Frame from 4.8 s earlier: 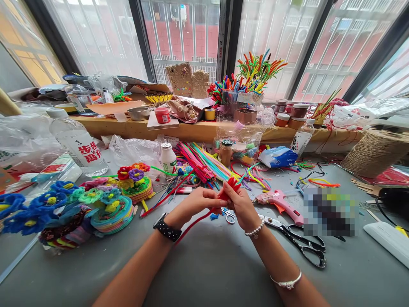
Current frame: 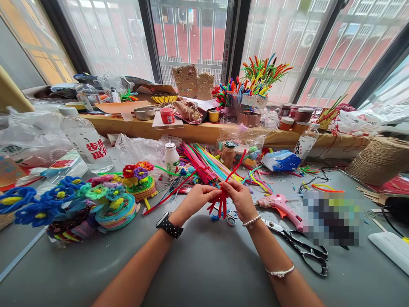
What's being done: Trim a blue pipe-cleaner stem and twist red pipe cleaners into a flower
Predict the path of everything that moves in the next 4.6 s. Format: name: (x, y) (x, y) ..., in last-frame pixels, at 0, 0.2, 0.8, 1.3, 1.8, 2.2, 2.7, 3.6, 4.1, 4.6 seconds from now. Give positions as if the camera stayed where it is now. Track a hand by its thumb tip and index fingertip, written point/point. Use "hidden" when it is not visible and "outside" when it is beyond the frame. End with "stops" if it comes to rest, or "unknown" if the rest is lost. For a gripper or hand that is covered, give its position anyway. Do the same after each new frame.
red pipe-cleaner bundle: (222, 195) (221, 195) (223, 190) (225, 189) (222, 182) (220, 181) (212, 168) (216, 169) (209, 160) (205, 155)
large black-handled scissors: (289, 236) (289, 236) (289, 236) (289, 236) (289, 236) (289, 236) (288, 236) (288, 249) (278, 217) (241, 205)
left hand: (222, 192)/(224, 198) (223, 195)/(225, 203) (226, 195)/(226, 206) (221, 196)/(219, 207) (211, 185)/(213, 184) (208, 182)/(208, 180) (201, 174)/(201, 169) (201, 174)/(201, 172) (195, 171)/(194, 169) (190, 168)/(189, 165)
right hand: (223, 184)/(220, 185) (224, 183)/(220, 186) (227, 182)/(222, 186) (235, 179)/(231, 180) (251, 174)/(247, 175) (257, 174)/(253, 175) (305, 245)/(300, 236) (304, 265)/(310, 269) (281, 234)/(274, 221) (247, 222)/(236, 209)

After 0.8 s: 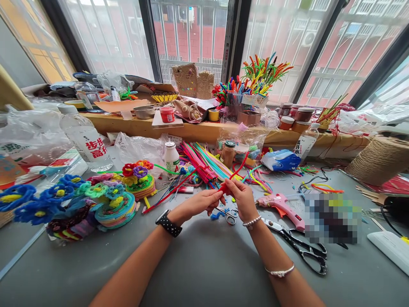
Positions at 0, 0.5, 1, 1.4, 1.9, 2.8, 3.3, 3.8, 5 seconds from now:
red pipe-cleaner bundle: (223, 188) (224, 188) (222, 181) (220, 180) (212, 167) (215, 168) (209, 159) (205, 153) (224, 171)
large black-handled scissors: (288, 235) (288, 235) (288, 235) (288, 235) (287, 234) (288, 247) (279, 214) (243, 204) (231, 220)
left hand: (225, 193)/(226, 205) (220, 195)/(219, 206) (211, 184)/(212, 182) (208, 181)/(208, 179) (201, 173)/(201, 168) (201, 173)/(201, 171) (195, 170)/(194, 168) (190, 167)/(189, 164) (208, 177)/(205, 178)
right hand: (227, 181)/(222, 185) (235, 178)/(231, 179) (251, 173)/(247, 174) (257, 173)/(253, 174) (304, 244)/(299, 235) (303, 263)/(309, 268) (281, 233)/(273, 220) (246, 221)/(236, 208) (235, 242)/(226, 229)

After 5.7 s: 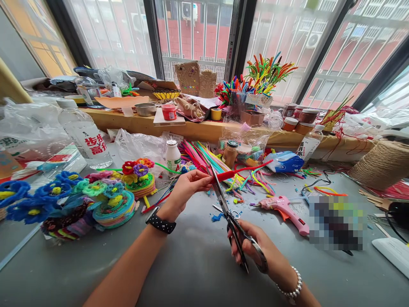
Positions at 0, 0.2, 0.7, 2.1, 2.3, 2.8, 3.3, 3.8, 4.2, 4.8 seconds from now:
red pipe-cleaner bundle: (229, 174) (228, 171) (230, 172) (234, 175) (233, 175) (235, 175) (236, 177) (224, 191) stops
left hand: (212, 178)/(209, 179) (213, 177)/(210, 179) (213, 176)/(210, 179) (218, 179)/(214, 183) (218, 178)/(213, 183) (217, 177)/(213, 182) (216, 178)/(213, 184) (216, 182)/(213, 188) (215, 183)/(212, 190) (213, 184)/(210, 191)
right hand: (242, 243)/(231, 238) (233, 237)/(232, 235) (236, 237)/(230, 236) (232, 248)/(237, 249) (233, 248)/(236, 248) (229, 246)/(235, 245) (229, 247)/(232, 246) (224, 246)/(231, 249) (228, 239)/(231, 248) (229, 235)/(227, 248)

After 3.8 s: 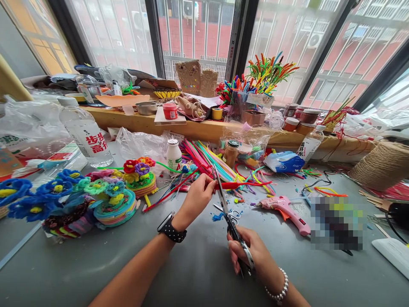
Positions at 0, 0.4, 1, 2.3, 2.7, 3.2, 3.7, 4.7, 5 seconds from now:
large black-handled scissors: (229, 222) (229, 220) (225, 218) (226, 217) (225, 215) (227, 215) (226, 214) (226, 213) (233, 214)
right hand: (225, 245)/(232, 248) (230, 238)/(232, 247) (230, 234)/(228, 247) (229, 232)/(229, 247) (233, 230)/(230, 245) (230, 231)/(231, 246) (231, 227)/(229, 242) (230, 228)/(229, 243) (233, 223)/(240, 239)

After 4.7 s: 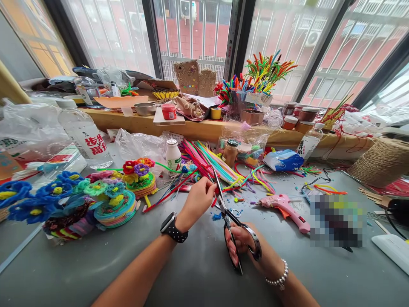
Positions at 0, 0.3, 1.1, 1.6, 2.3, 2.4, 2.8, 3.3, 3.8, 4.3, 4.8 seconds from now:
red pipe-cleaner bundle: (216, 199) (216, 199) (216, 199) (216, 199) (218, 189) (220, 187) (234, 188) (225, 190) (230, 200) (230, 195) (220, 182)
large black-handled scissors: (226, 212) (232, 213) (283, 236) (288, 240) (295, 248) stops
clump of red pipe-cleaner offcuts: hidden hidden (195, 194) (199, 205) stops
left hand: (216, 184)/(214, 192) (215, 181)/(211, 188) (200, 190)/(198, 193) (203, 183)/(197, 192) (207, 188)/(211, 191) (209, 184)/(213, 185) (228, 187)/(231, 183) (231, 189)/(231, 190) (234, 201)/(227, 204) (233, 194)/(231, 197) (221, 180)/(220, 181)
right hand: (230, 227)/(229, 242) (233, 222)/(240, 237) (292, 259)/(294, 258) unknown

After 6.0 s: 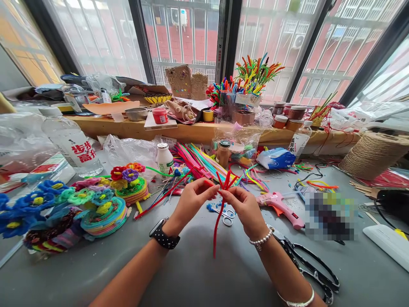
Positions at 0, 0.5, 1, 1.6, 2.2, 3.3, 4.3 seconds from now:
red pipe-cleaner bundle: (224, 191) (230, 194) (218, 197) (217, 200) (222, 194) (219, 198) (221, 202)
left hand: (220, 188)/(217, 194) (224, 197)/(226, 203) (215, 188)/(212, 193) (215, 190)/(215, 180) (214, 187)/(213, 186) (221, 201)/(215, 194) (224, 202)/(220, 206)
right hand: (223, 192)/(223, 198) (235, 185)/(234, 187) (218, 198)/(220, 204) (215, 200)/(220, 208) (223, 193)/(223, 200) (221, 195)/(219, 198) (224, 193)/(224, 199)

